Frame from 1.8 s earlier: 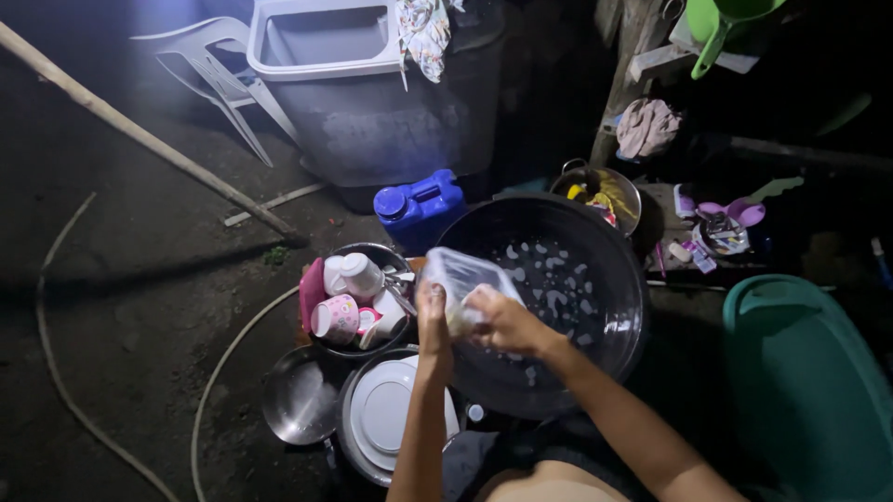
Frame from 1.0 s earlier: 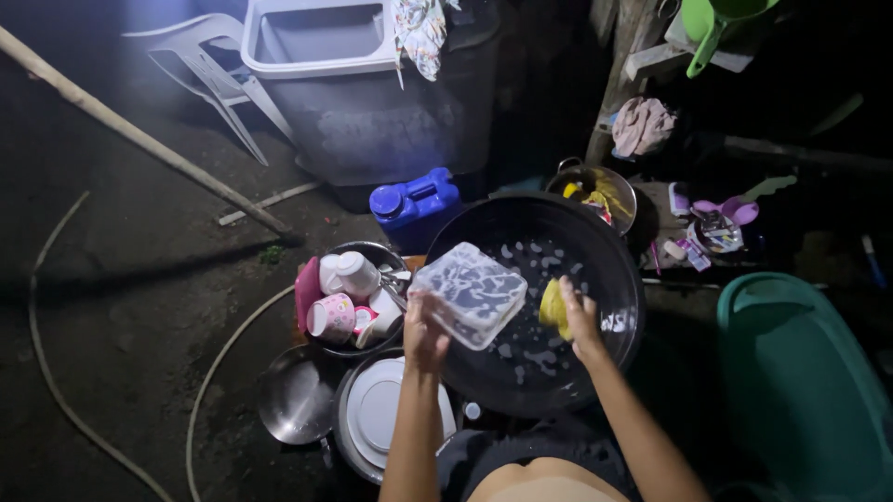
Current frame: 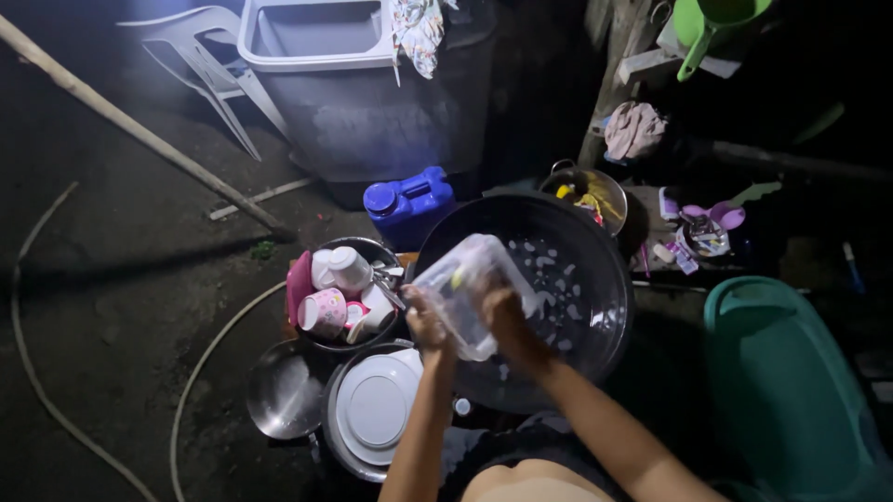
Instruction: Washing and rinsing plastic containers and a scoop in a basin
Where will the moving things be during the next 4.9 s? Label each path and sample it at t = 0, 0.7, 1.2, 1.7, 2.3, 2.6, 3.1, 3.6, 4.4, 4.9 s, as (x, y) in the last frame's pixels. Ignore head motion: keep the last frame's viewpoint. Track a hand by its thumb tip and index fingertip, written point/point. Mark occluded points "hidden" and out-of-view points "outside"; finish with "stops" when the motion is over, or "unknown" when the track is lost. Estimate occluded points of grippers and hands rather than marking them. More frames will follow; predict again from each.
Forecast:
clear square plastic container: (472, 293) (475, 289) (490, 266) (496, 298) (484, 294) (521, 276) (500, 297) (534, 287) (515, 316) (530, 293)
yellow sponge: (465, 279) (471, 283) (465, 287) (526, 242) (506, 245) (474, 288) (548, 249) (475, 292) (534, 272) (512, 305)
left hand: (405, 280)/(438, 285) (432, 291)/(452, 311) (443, 290)/(444, 285) (447, 294)/(447, 285) (422, 281)/(439, 308) (436, 277)/(449, 306) (426, 285)/(444, 310) (460, 291)/(481, 317) (442, 303)/(460, 338) (552, 339)/(526, 344)
right hand: (486, 302)/(477, 280) (486, 302)/(488, 290) (473, 311)/(472, 304) (520, 235)/(516, 234) (503, 262)/(507, 242) (470, 292)/(472, 271) (543, 233)/(532, 241) (479, 299)/(487, 290) (564, 272)/(524, 271) (548, 303)/(550, 281)

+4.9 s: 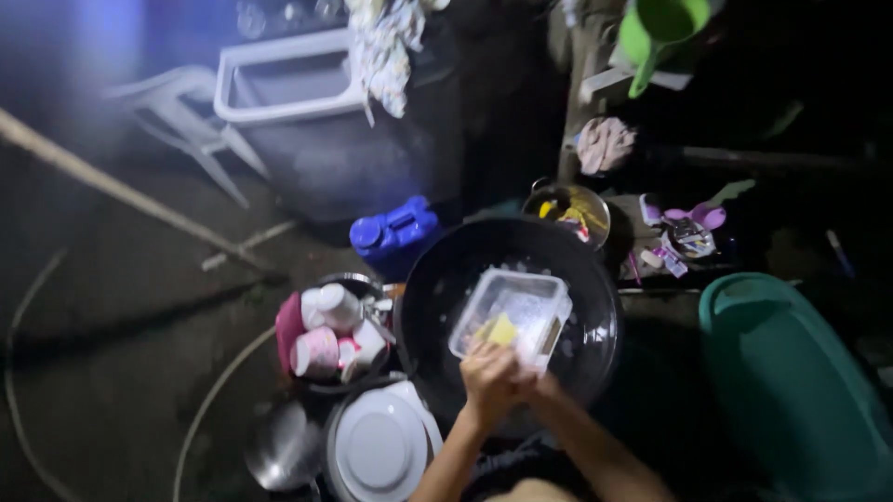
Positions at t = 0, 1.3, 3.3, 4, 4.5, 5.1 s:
clear square plastic container: (512, 318) (499, 357) (529, 310) stops
yellow sponge: (500, 330) (537, 374) (565, 297) hidden hidden hidden
green heart-shaped scoop: (661, 25) (661, 25) (646, 42) (554, 230) (510, 255) (536, 261)
left hand: (529, 367)/(507, 374) (486, 381)/(474, 370) (565, 178)/(572, 186) (524, 322)/(523, 322) (509, 325)/(503, 318) (516, 325)/(517, 322)
right hand: (534, 325)/(535, 302) (517, 355)/(531, 366) (568, 283)/(577, 290) (524, 313)/(524, 308) (518, 300)/(525, 302) (505, 279)/(511, 259)

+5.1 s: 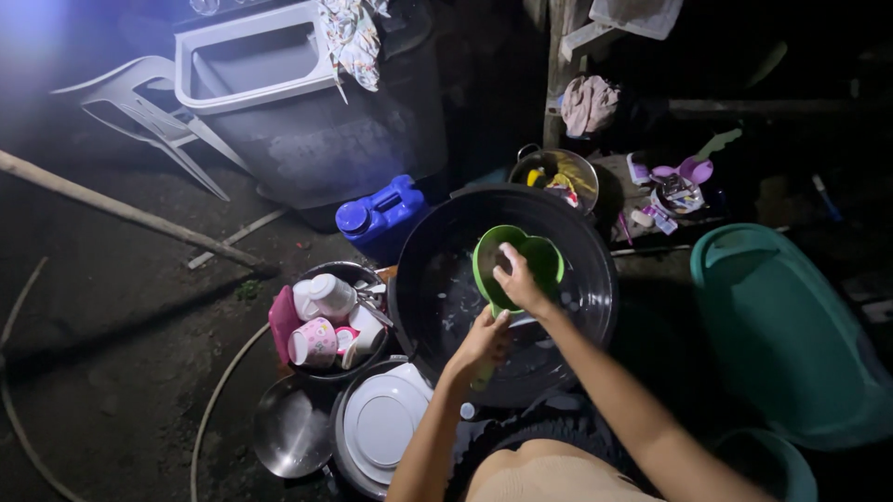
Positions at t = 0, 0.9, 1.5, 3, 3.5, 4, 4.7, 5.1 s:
green heart-shaped scoop: (516, 268) (502, 245) (503, 254) (499, 258) (490, 249) (500, 252) (510, 244) (499, 247)
left hand: (507, 314)/(508, 311) (513, 302)/(502, 288) (505, 297)/(499, 299) (506, 303)/(504, 296) (494, 301)/(488, 292) (508, 301)/(505, 296) (508, 303)/(508, 296) (501, 297)/(501, 295)
right hand: (492, 267)/(496, 245) (490, 265)/(485, 252) (525, 291)/(525, 288) (505, 234)/(509, 231) (482, 278)/(490, 283) (541, 252)/(545, 245) (516, 263)/(510, 263) (505, 270)/(506, 277)

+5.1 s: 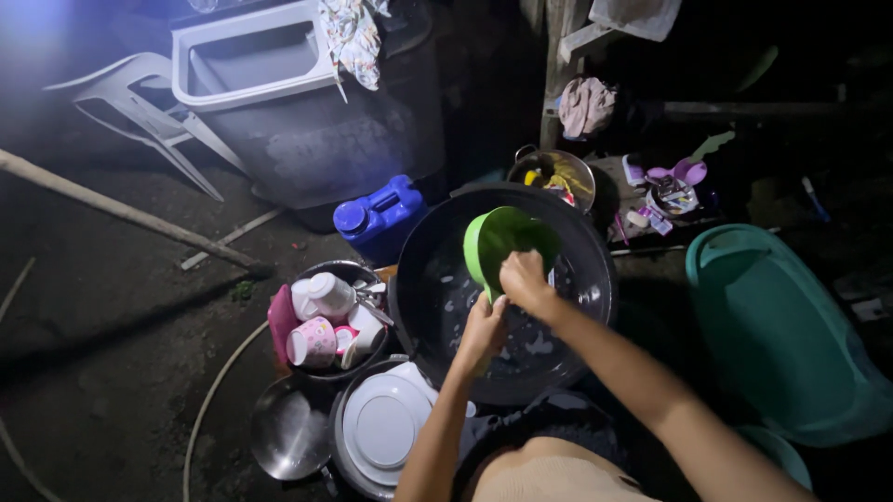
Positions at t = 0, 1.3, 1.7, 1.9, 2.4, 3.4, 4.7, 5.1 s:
yellow sponge: hidden (521, 294) (495, 275) (490, 244) (521, 242) (556, 262) (527, 251) (556, 241)
green heart-shaped scoop: (508, 248) (483, 261) (498, 263) (498, 292) (500, 289) (523, 296) (518, 303) (505, 269)
left hand: (509, 300)/(508, 297) (444, 277)/(449, 269) (472, 286)/(481, 272) (476, 300)/(484, 278) (469, 280)/(478, 285) (506, 271)/(496, 297) (469, 268)/(488, 278) (451, 269)/(488, 278)
right hand: (510, 272)/(511, 278) (531, 277)/(533, 263) (490, 286)/(497, 278) (499, 265)/(506, 275) (533, 256)/(524, 249) (542, 269)/(543, 259) (514, 262)/(519, 256) (548, 293)/(560, 273)

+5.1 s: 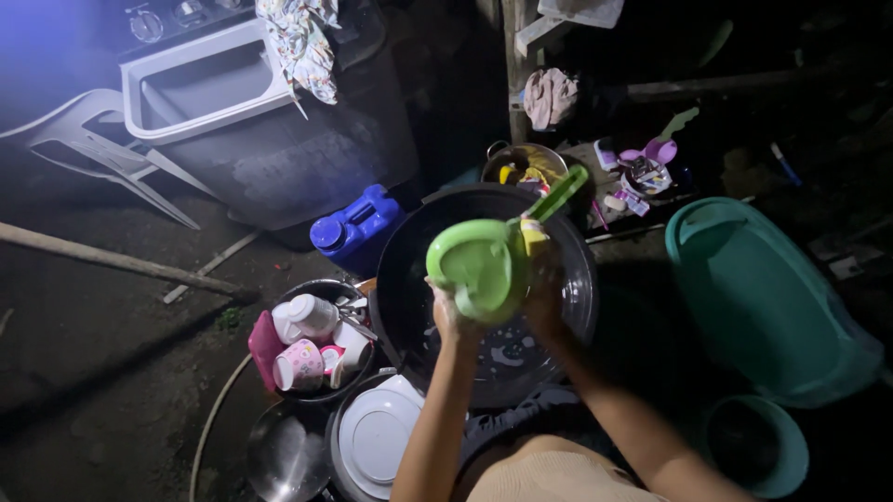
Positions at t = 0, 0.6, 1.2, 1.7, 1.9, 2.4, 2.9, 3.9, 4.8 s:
yellow sponge: (533, 236) (486, 267) (534, 247) (535, 241) (564, 224) (513, 258) (526, 268) (565, 109) hidden
green heart-shaped scoop: (481, 269) (474, 239) (436, 240) (475, 270) (457, 283) (460, 283) (464, 293) (492, 157) (493, 278)
left hand: (427, 274)/(467, 279) (444, 272)/(440, 258) (402, 269)/(415, 262) (463, 302)/(445, 283) (419, 297)/(433, 292) (422, 297)/(436, 289) (421, 298)/(434, 292) (485, 179)/(477, 173) (500, 321)/(509, 320)
right hand: (530, 288)/(540, 267) (494, 281)/(494, 253) (547, 235)/(532, 235) (511, 229)/(510, 241) (548, 217)/(548, 217) (513, 264)/(515, 242) (522, 266)/(524, 257) (579, 117)/(598, 114) (521, 306)/(516, 300)

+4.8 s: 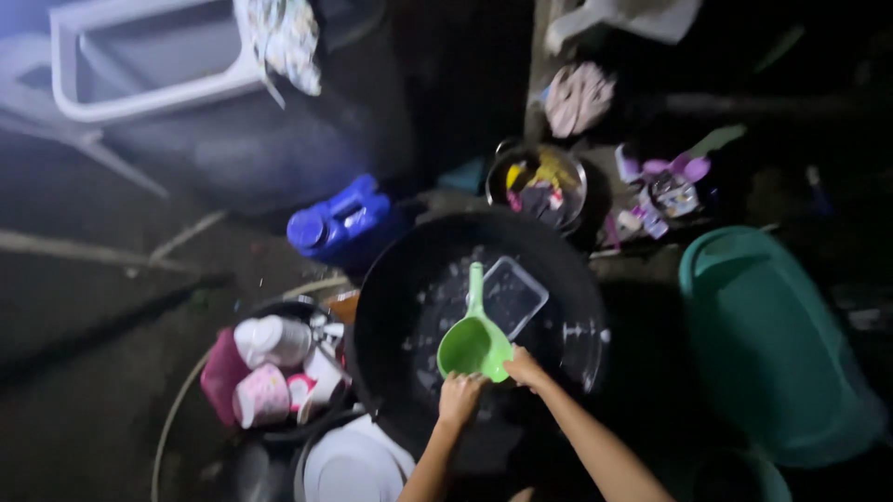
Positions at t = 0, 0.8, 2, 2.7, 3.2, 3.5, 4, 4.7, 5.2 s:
clear square plastic container: (508, 297) (508, 297) (508, 297) (508, 297) (506, 338) (489, 348) (503, 357) (486, 365) (485, 355)
green heart-shaped scoop: (474, 347) (455, 349) (441, 336) (457, 342) (423, 310) stops
left hand: (479, 383)/(489, 382) (456, 384)/(459, 391) (441, 344)/(441, 344) (463, 381)/(447, 375) (463, 358)/(457, 356) (455, 360)/(466, 376) (461, 365)/(466, 366) (468, 367)/(464, 357) (461, 374)/(447, 352)
right hand: (504, 360)/(499, 347) (485, 352)/(484, 335) (464, 341)/(469, 332) (459, 383)/(465, 382) (501, 378)/(496, 365) (474, 383)/(473, 383) (551, 327)/(547, 342) (494, 363)/(492, 352) (467, 364)/(469, 355)

